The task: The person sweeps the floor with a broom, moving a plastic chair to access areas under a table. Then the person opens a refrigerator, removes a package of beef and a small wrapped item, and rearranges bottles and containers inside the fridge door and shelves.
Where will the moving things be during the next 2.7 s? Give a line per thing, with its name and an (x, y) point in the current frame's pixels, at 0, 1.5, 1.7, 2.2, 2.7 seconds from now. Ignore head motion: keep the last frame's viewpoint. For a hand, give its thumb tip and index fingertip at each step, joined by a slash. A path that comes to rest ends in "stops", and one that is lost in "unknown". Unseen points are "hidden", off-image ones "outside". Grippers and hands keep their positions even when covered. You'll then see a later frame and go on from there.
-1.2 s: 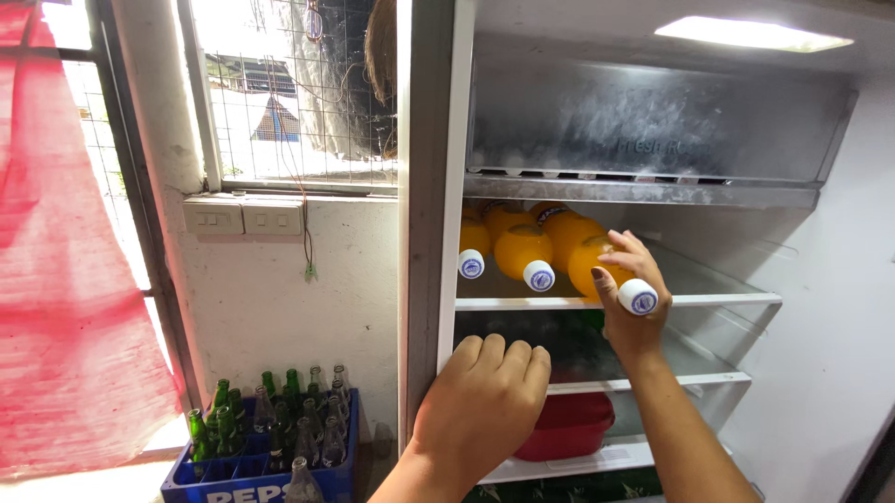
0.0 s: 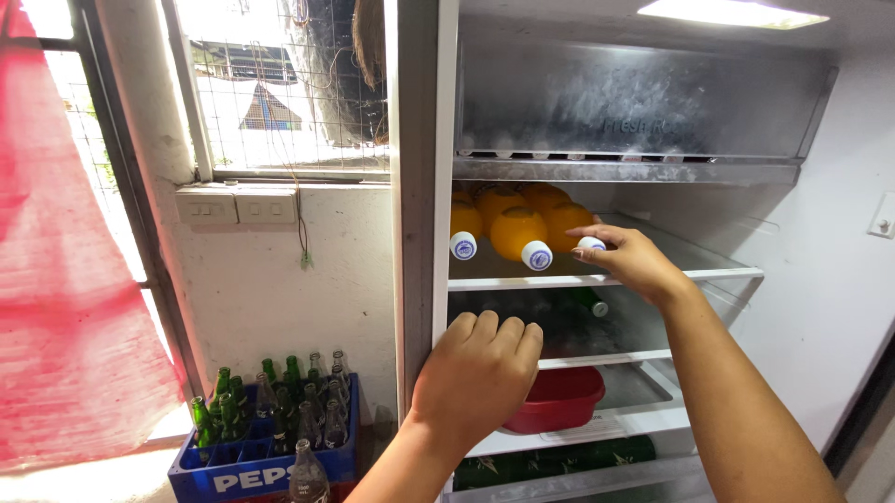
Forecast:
green glass soda bottle: (580, 299) (580, 299) (580, 295) (602, 306) (699, 351)
left hand: (520, 344)/(516, 343) (522, 341)/(532, 319) (524, 334)/(532, 315) (523, 341)/(526, 329) (516, 345)/(516, 340)
right hand: (575, 250)/(567, 233) (588, 311)/(607, 291) (583, 304)/(599, 285) (625, 305)/(641, 300) (798, 308)/(800, 325)

